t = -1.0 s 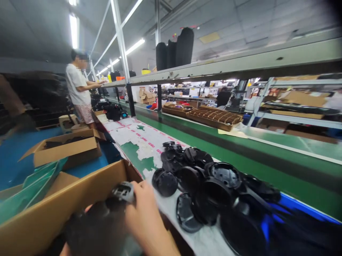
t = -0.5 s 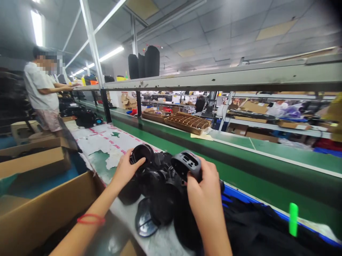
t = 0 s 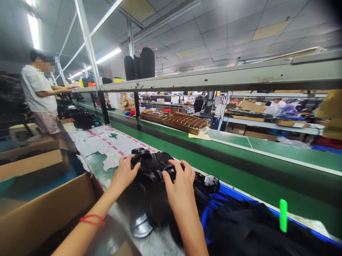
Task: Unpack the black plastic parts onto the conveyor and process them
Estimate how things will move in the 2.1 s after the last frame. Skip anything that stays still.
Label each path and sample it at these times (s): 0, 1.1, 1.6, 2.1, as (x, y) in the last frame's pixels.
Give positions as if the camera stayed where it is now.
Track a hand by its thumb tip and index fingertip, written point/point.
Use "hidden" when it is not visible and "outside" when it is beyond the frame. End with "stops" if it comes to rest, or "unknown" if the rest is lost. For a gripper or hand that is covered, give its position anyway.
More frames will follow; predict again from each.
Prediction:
right hand: (167, 172)/(169, 162) (173, 172)/(177, 163) (175, 173)/(177, 165) (189, 168)/(189, 161)

